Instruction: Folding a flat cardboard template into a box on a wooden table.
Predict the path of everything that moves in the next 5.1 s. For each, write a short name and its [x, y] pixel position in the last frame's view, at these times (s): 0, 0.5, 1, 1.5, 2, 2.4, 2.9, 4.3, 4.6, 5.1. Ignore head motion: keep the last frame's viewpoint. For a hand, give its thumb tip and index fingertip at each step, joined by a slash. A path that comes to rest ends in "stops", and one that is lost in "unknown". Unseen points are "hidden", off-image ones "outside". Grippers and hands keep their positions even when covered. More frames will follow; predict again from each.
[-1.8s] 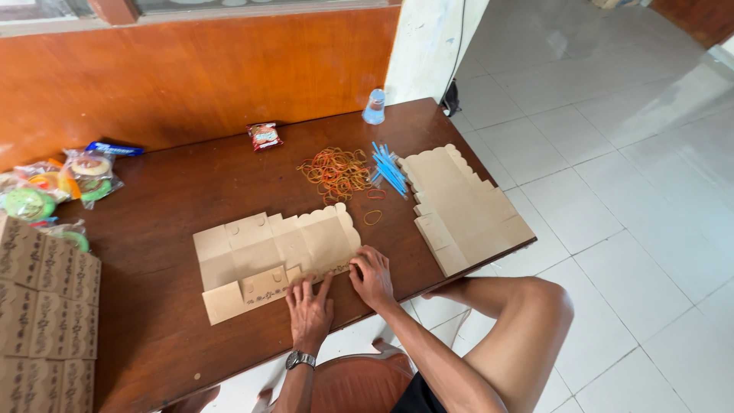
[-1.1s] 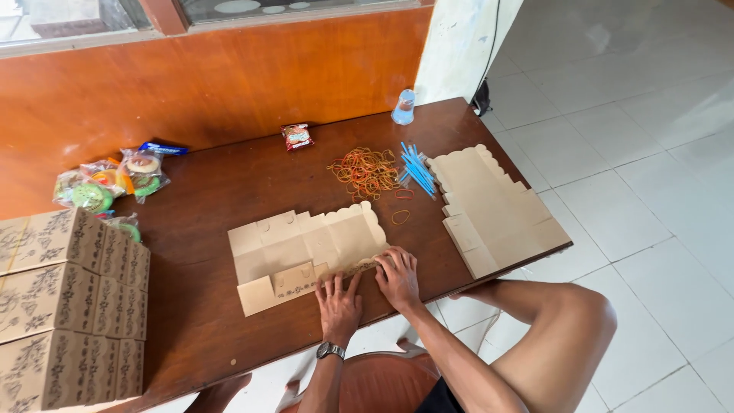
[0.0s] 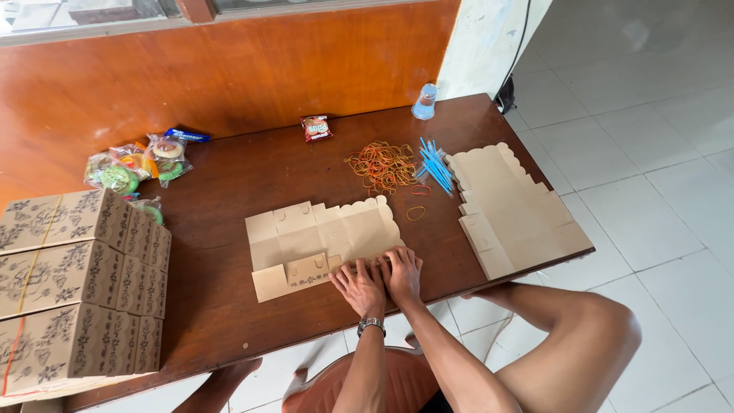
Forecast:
left hand: [372, 261]/[364, 266] [363, 264]/[358, 265] [357, 274]/[357, 264] [368, 267]/[360, 266] stops
right hand: [379, 258]/[386, 259] [387, 257]/[386, 254] [394, 256]/[388, 251] [405, 256]/[403, 249] [408, 266]/[409, 267] [407, 268]/[408, 269] [398, 265]/[399, 255] [404, 256]/[407, 257] [405, 256]/[408, 257] [404, 253]/[409, 251]

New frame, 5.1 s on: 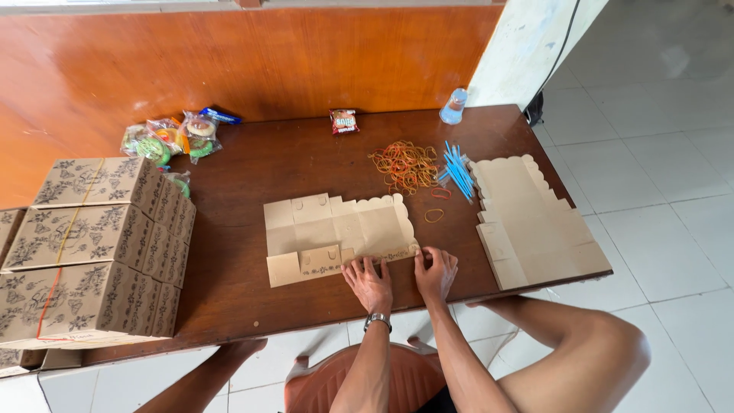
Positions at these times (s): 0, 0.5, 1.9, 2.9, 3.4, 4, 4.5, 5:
left hand: [383, 260]/[374, 263] [383, 259]/[375, 263] [382, 267]/[375, 266] [383, 267]/[376, 260] [386, 264]/[378, 260] [402, 272]/[394, 250] [400, 272]/[402, 253] [400, 270]/[402, 253]
right hand: [418, 252]/[424, 251] [405, 257]/[420, 246] [418, 261]/[418, 244] [399, 260]/[400, 255] [404, 256]/[401, 248] [398, 256]/[398, 223] [395, 236]/[394, 203] [394, 234]/[394, 193]

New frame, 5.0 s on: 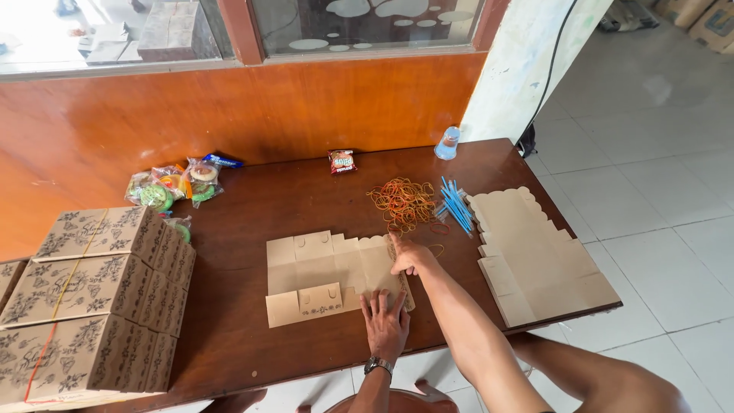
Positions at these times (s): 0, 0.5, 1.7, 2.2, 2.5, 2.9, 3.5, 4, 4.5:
right hand: [395, 273]/[393, 230] [394, 274]/[394, 231] [396, 270]/[399, 234] [392, 273]/[394, 234] [394, 269]/[397, 246] [407, 274]/[401, 258] [420, 300]/[412, 289] [416, 312]/[419, 308] [408, 307]/[405, 293]

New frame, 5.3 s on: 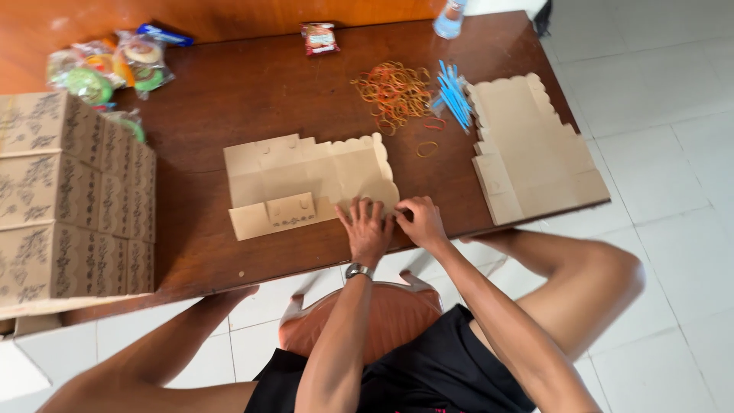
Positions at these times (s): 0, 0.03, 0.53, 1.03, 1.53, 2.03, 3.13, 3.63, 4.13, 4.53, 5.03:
flat brown cardboard box template: [310, 181] [310, 180] [308, 181] [311, 175] [311, 170] [309, 170] [314, 173] [316, 173] [318, 173] stops
left hand: [388, 216]/[381, 208] [387, 217]/[380, 208] [361, 251]/[357, 239] [353, 261]/[348, 243] [344, 249]/[342, 241] [346, 252]/[342, 242] [347, 256]/[340, 245] [347, 256]/[340, 247] [349, 247]/[342, 247] [346, 257]/[341, 247] [347, 256]/[342, 246]
right hand: [397, 214]/[396, 206] [396, 213]/[396, 205] [389, 197]/[398, 179] [390, 194]/[395, 182] [389, 204]/[390, 194] [386, 207]/[386, 203] [388, 208]/[389, 205] [390, 208]/[398, 208] [390, 211]/[391, 206] [391, 211]/[390, 204] [393, 209]/[398, 203]

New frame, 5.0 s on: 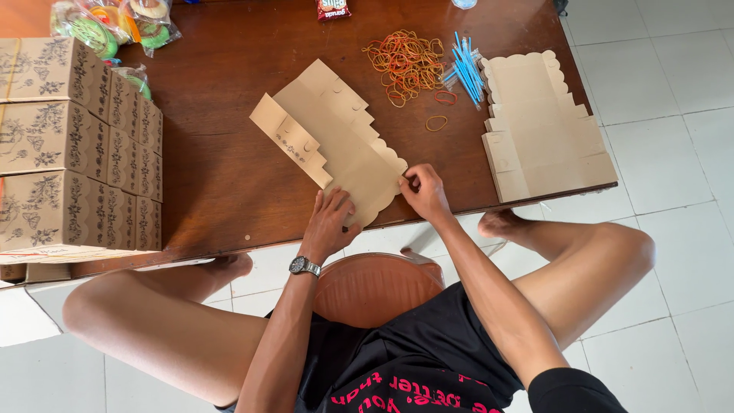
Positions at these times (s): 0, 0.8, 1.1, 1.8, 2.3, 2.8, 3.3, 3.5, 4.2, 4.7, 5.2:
flat brown cardboard box template: [334, 142] [335, 139] [329, 147] [339, 148] [333, 161] [323, 167] [337, 171] stops
left hand: [355, 227]/[350, 217] [356, 215]/[347, 203] [368, 216]/[362, 199] [338, 222]/[343, 202] [295, 214]/[307, 206] [275, 209]/[280, 208] [284, 207]/[294, 203] [288, 206]/[293, 198] [307, 210]/[301, 211] [307, 212]/[304, 191] [307, 212]/[304, 191]
right hand: [402, 182]/[408, 177] [399, 177]/[403, 163] [376, 193]/[374, 184] [389, 175]/[389, 170] [386, 184]/[389, 167] [420, 165]/[435, 146] [390, 199]/[399, 164] [395, 226]/[395, 174] [402, 226]/[394, 174] stops

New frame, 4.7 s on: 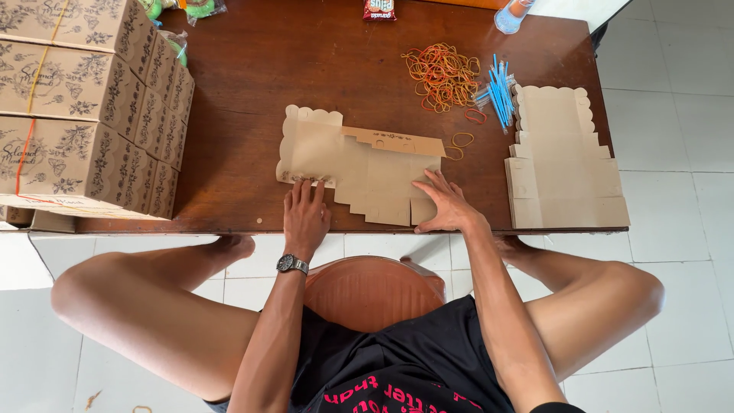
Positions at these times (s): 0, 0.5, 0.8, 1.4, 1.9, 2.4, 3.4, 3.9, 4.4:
left hand: [321, 206]/[322, 185] [321, 206]/[321, 184] [321, 204]/[318, 184] [319, 185]/[306, 186] [331, 187]/[309, 184] [310, 186]/[306, 184] [291, 185]/[285, 165] [301, 182]/[291, 168] [314, 185]/[308, 180]

